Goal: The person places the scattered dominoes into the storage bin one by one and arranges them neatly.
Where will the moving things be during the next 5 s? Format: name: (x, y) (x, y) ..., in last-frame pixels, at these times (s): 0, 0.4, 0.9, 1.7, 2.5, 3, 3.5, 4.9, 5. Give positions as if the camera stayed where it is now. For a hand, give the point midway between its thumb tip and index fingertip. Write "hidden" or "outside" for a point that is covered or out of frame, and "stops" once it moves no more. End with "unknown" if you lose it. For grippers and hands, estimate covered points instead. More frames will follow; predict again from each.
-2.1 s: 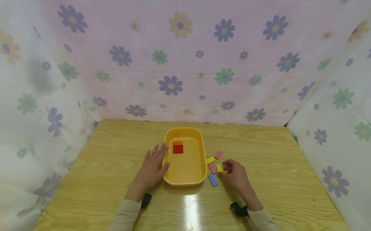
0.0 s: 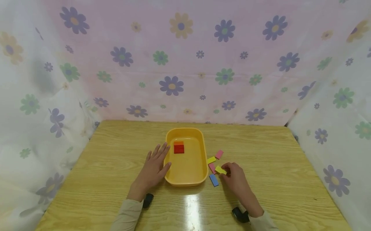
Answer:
yellow domino: (221, 170) (220, 167) (211, 164) (193, 151) (185, 134) (180, 134) (177, 155) stops
right hand: (218, 172) (216, 168) (210, 165) (193, 151) (187, 133) (180, 133) (176, 148) (180, 150) (180, 150)

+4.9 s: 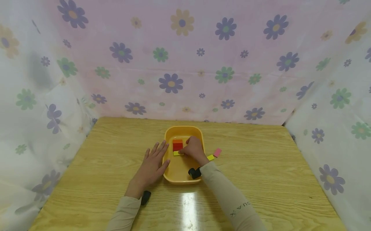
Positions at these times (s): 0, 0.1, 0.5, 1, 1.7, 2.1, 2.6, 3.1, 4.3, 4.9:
pink domino: (217, 152) (217, 152) (217, 152) (217, 152) (217, 152) (217, 152) (217, 152) (219, 155) (222, 162) (220, 165)
right hand: (179, 148) (179, 148) (178, 148) (178, 147) (185, 135) (207, 137) (215, 145) (213, 154) (217, 162) (215, 165)

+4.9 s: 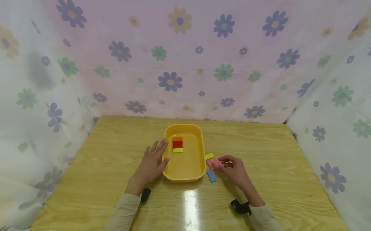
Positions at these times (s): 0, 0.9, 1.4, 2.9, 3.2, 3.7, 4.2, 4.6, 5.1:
pink domino: (218, 164) (205, 161) (194, 157) (179, 157) stops
right hand: (214, 164) (205, 161) (193, 156) (178, 154) (178, 155) (178, 154) (178, 155) (179, 150) (195, 134)

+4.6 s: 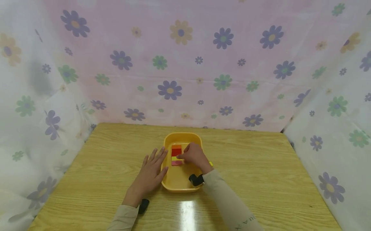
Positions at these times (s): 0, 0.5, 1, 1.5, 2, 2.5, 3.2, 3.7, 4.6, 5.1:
yellow domino: (211, 164) (211, 164) (211, 164) (209, 166) (209, 166) (210, 167) (213, 171) (214, 167) (192, 162) (180, 160)
right hand: (178, 158) (194, 141) (205, 159) (206, 167) (205, 168) (207, 169) (210, 172) (211, 168) (193, 160) (179, 158)

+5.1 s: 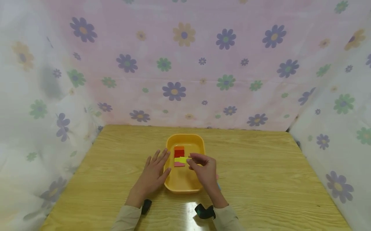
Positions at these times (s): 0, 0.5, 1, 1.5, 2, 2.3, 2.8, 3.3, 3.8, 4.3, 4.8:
yellow domino: (185, 160) (181, 160) (178, 164) (178, 170) stops
right hand: (184, 157) (176, 155) (178, 158) (179, 166) (180, 164) (180, 164) (180, 163) (180, 163) (186, 162) (207, 163) (213, 185)

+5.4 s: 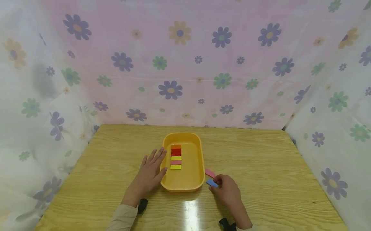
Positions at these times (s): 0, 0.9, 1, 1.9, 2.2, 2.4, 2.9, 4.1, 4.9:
blue domino: (212, 184) (213, 190) (213, 191) (214, 186) (207, 186) (203, 185) (194, 178) (171, 169) (174, 173)
right hand: (208, 185) (209, 192) (208, 192) (209, 187) (202, 188) (199, 186) (193, 177) (170, 164) (175, 168)

